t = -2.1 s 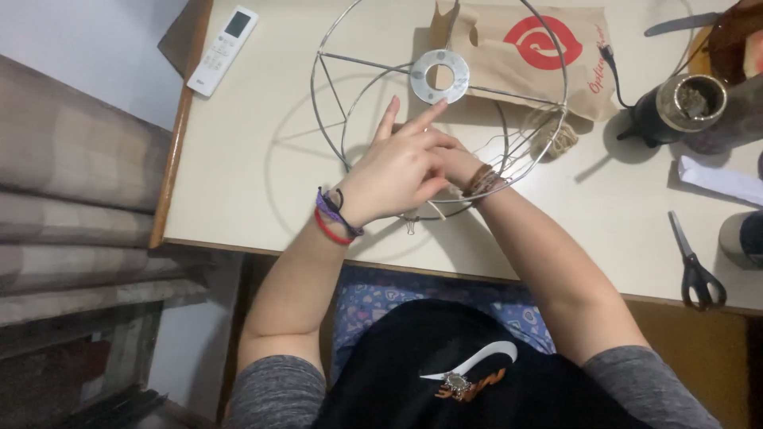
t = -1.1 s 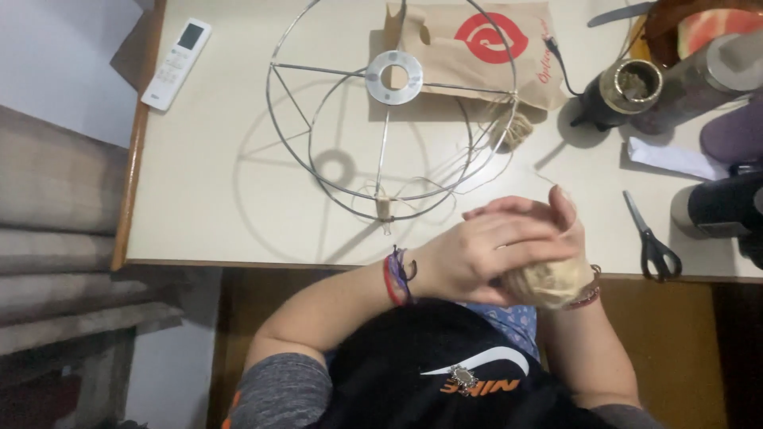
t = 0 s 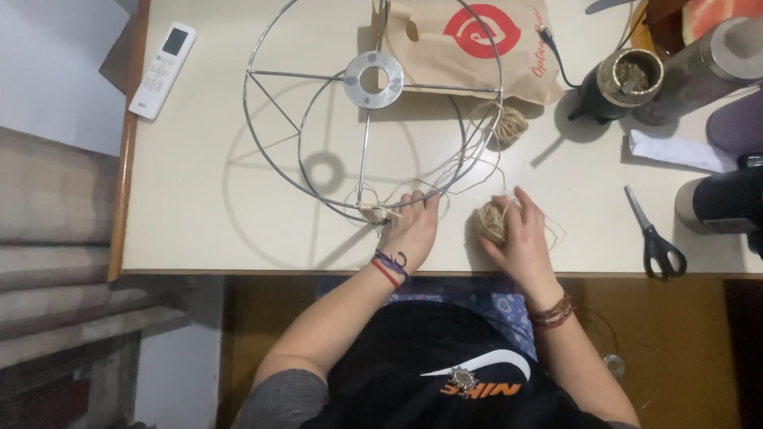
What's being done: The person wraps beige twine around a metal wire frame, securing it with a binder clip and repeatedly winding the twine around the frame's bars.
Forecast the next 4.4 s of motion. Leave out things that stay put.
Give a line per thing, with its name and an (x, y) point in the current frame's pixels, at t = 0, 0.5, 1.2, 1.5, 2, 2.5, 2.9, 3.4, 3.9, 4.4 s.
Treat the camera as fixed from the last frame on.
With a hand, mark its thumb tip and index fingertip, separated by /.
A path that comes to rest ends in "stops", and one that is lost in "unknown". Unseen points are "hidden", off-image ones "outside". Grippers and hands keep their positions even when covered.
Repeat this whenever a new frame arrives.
large beige twine ball: (495, 222) (453, 159) (432, 163) (418, 142) (424, 157) (476, 165) (464, 264) (477, 216) (527, 221) (525, 207)
metal wire lampshade frame: (378, 112) (365, 88) (386, 110) (391, 112) (377, 119) (377, 119) (377, 119) (377, 119) (381, 118) (376, 112)
left hand: (427, 211)/(433, 198) (424, 206)/(435, 194) (427, 218)/(437, 212) (423, 224)/(424, 220) (434, 175)/(397, 123) (505, 209)/(483, 116) (475, 284)/(481, 244) (494, 243)/(469, 192) (414, 217)/(421, 203) (420, 212)/(424, 205)
right hand: (482, 243)/(496, 198) (444, 187)/(468, 128) (412, 158)/(441, 133) (406, 157)/(420, 119) (414, 183)/(462, 115) (476, 207)/(480, 213) (620, 196)/(596, 185) (513, 237)/(522, 218) (504, 228)/(538, 205) (500, 209)/(541, 193)

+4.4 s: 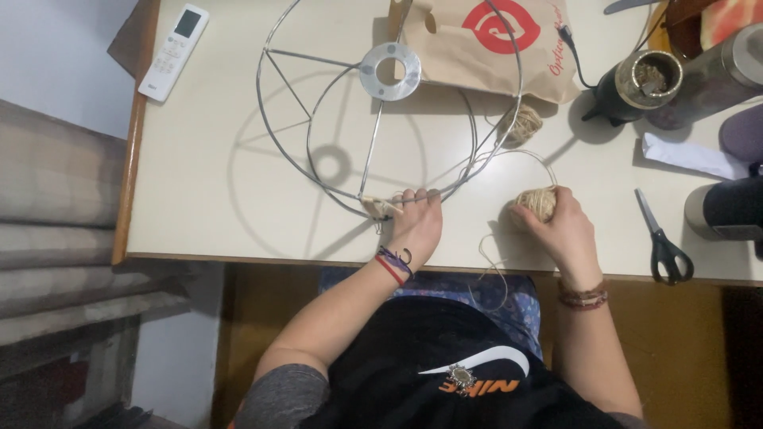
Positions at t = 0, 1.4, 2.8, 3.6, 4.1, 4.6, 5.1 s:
large beige twine ball: (535, 207) (272, 78) (458, 151) (461, 267) (480, 246) (476, 272) (462, 251)
left hand: (429, 209)/(432, 202) (432, 211)/(436, 203) (467, 170)/(439, 111) (464, 286)/(466, 240) (487, 271)/(480, 209) (483, 293)/(483, 237) (472, 282)/(464, 220)
right hand: (510, 208)/(551, 193) (334, 89)/(311, 54) (443, 182)/(477, 115) (626, 211)/(607, 193) (542, 243)/(544, 254) (533, 135)/(527, 116) (527, 213)/(532, 192)

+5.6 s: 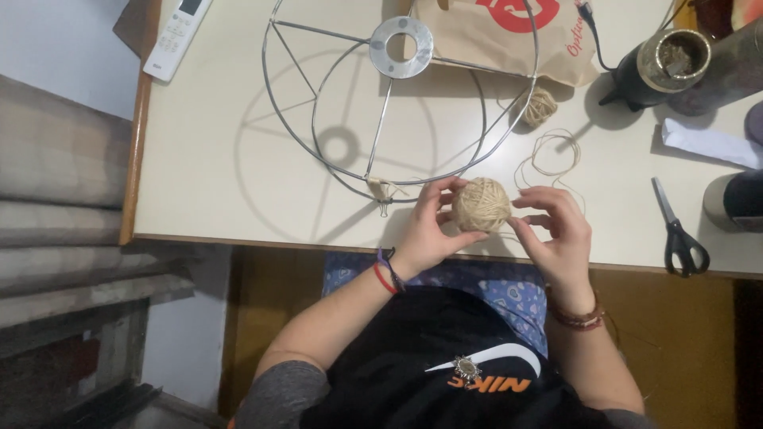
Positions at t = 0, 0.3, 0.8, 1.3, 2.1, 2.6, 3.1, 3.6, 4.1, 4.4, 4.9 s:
large beige twine ball: (482, 204) (488, 194) (499, 191) (535, 190) (615, 206) (568, 244) (566, 219) (570, 206) (627, 184) (644, 174) (585, 189)
left hand: (486, 239)/(461, 180) (479, 217)/(455, 185) (460, 204)/(454, 179) (480, 212)/(476, 184) (459, 219)/(446, 228) (501, 246)/(507, 179) (493, 248)/(493, 175) (483, 211)/(486, 228) (453, 225)/(441, 240) (460, 233)/(452, 214) (395, 247)/(407, 261)
right hand: (508, 217)/(520, 200) (501, 222)/(510, 201) (509, 209)/(508, 198) (552, 192)/(554, 191) (610, 196)/(603, 190) (545, 224)/(552, 222) (553, 212)/(556, 211) (558, 207)/(559, 204) (612, 193)/(626, 193) (666, 184)/(661, 185) (568, 169)/(563, 161)

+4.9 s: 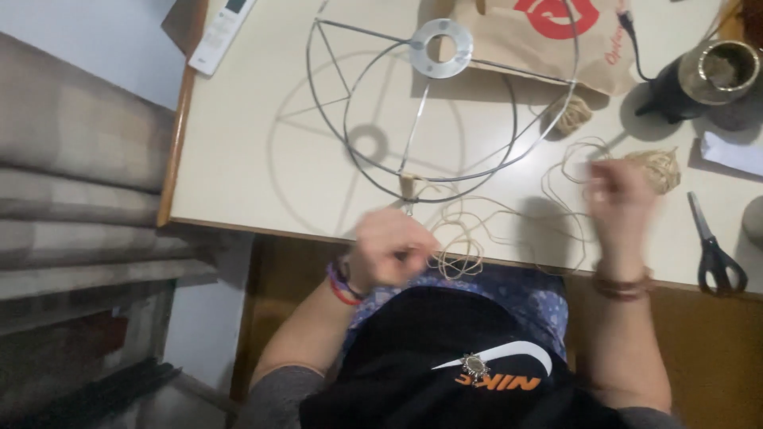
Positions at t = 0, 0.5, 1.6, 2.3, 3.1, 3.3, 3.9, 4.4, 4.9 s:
metal wire lampshade frame: (436, 85) (436, 85) (440, 67) (447, 52) (455, 54) (453, 54) (453, 44) (454, 40) (457, 37)
black binder clip: (408, 204) (408, 204) (408, 204) (441, 193) hidden hidden hidden hidden (563, 194)
left hand: (422, 242)/(432, 257) (417, 154)/(423, 147) (461, 125)/(458, 119) (470, 75)/(459, 83) (488, 92)/(479, 96) (482, 92)/(474, 95) (432, 222)/(438, 232) (444, 188)/(439, 172) (436, 181)/(442, 182)
right hand: (597, 178)/(592, 170) (446, 145)/(447, 170) (448, 225)/(445, 226) (437, 206)/(438, 201) (566, 166)/(576, 153) (498, 131)/(516, 86) (507, 92)/(491, 85) (510, 90)/(500, 85) (525, 218)/(507, 219)

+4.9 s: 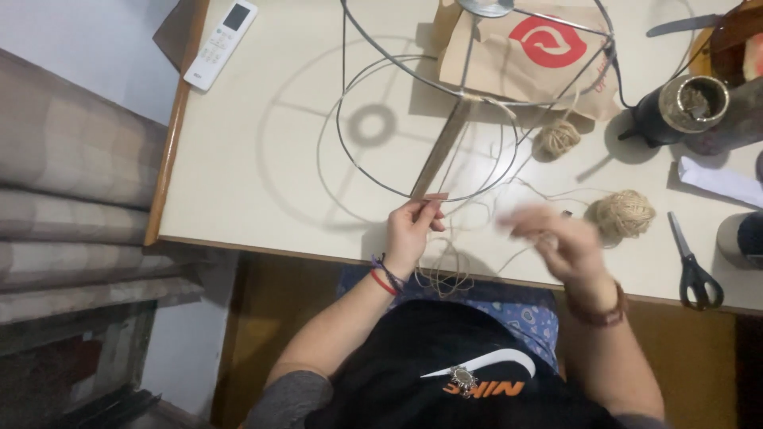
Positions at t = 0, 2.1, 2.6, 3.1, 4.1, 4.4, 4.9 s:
metal wire lampshade frame: (457, 63) (437, 68) (439, 65) (439, 64) (442, 71) (449, 71) (444, 64)
left hand: (436, 201)/(442, 201) (432, 201)/(442, 206) (431, 201)/(439, 213) (431, 199)/(441, 198) (430, 206)/(443, 208) (430, 206)/(442, 207) (428, 208)/(435, 216)
right hand: (531, 240)/(512, 240) (535, 253)/(540, 278) (565, 130)/(626, 71) (571, 272)/(562, 290) (472, 110)/(481, 111) (585, 73)/(584, 91) (424, 211)/(429, 199)

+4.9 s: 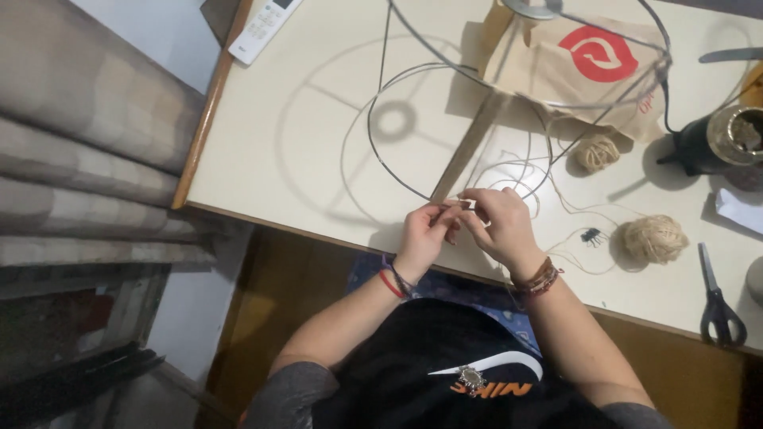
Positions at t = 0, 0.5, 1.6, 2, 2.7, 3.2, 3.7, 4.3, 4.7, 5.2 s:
metal wire lampshade frame: (496, 66) (473, 64) (473, 76) (477, 85) (477, 83) (481, 83) (481, 77) (478, 69) (479, 52) (472, 55)
left hand: (456, 209)/(462, 218) (437, 209)/(435, 205) (498, 100)/(495, 59) (495, 104)/(490, 111) (517, 117)/(501, 122) (518, 130)/(503, 136) (476, 258)/(468, 262) (441, 212)/(449, 205) (446, 202)/(454, 199) (440, 198)/(447, 193)
right hand: (455, 211)/(460, 200) (445, 215)/(447, 197) (473, 207)/(453, 184) (543, 87)/(547, 79) (554, 147)/(556, 144) (531, 136)/(522, 120) (540, 130)/(531, 114) (557, 104)/(549, 108) (558, 225)/(554, 224) (588, 204)/(599, 176)

